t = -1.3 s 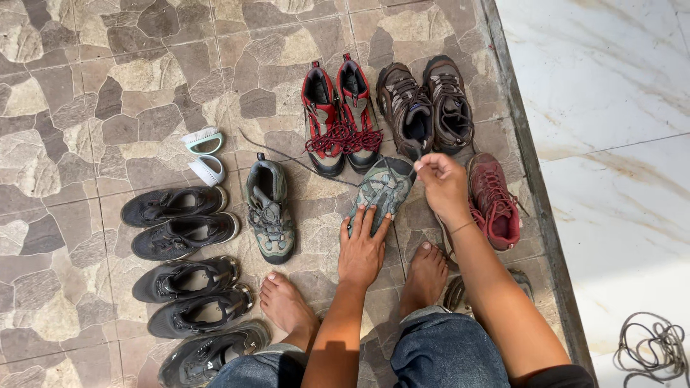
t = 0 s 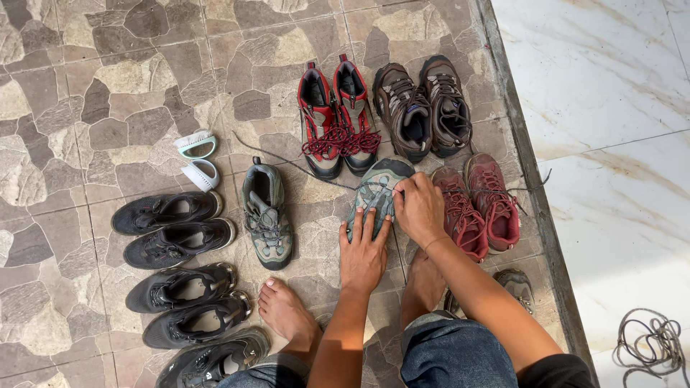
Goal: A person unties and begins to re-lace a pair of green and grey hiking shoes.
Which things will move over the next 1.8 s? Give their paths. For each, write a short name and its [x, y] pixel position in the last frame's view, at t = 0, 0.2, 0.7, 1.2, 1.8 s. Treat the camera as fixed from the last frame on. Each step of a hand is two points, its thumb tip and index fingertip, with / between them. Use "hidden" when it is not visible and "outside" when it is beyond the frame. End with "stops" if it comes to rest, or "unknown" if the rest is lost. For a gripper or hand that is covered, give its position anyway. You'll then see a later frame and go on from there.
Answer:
dark grey shoelace: [351, 189] [363, 189] [366, 184] [352, 182] [356, 184]
left hand: [383, 243]/[389, 217] [387, 245]/[397, 220] [371, 239]/[370, 208] [373, 240]/[375, 211] [374, 243]/[376, 214]
right hand: [396, 196]/[399, 194] [410, 199]/[414, 197] [425, 217]/[423, 220] [379, 192]/[383, 189] [376, 194]/[380, 188]

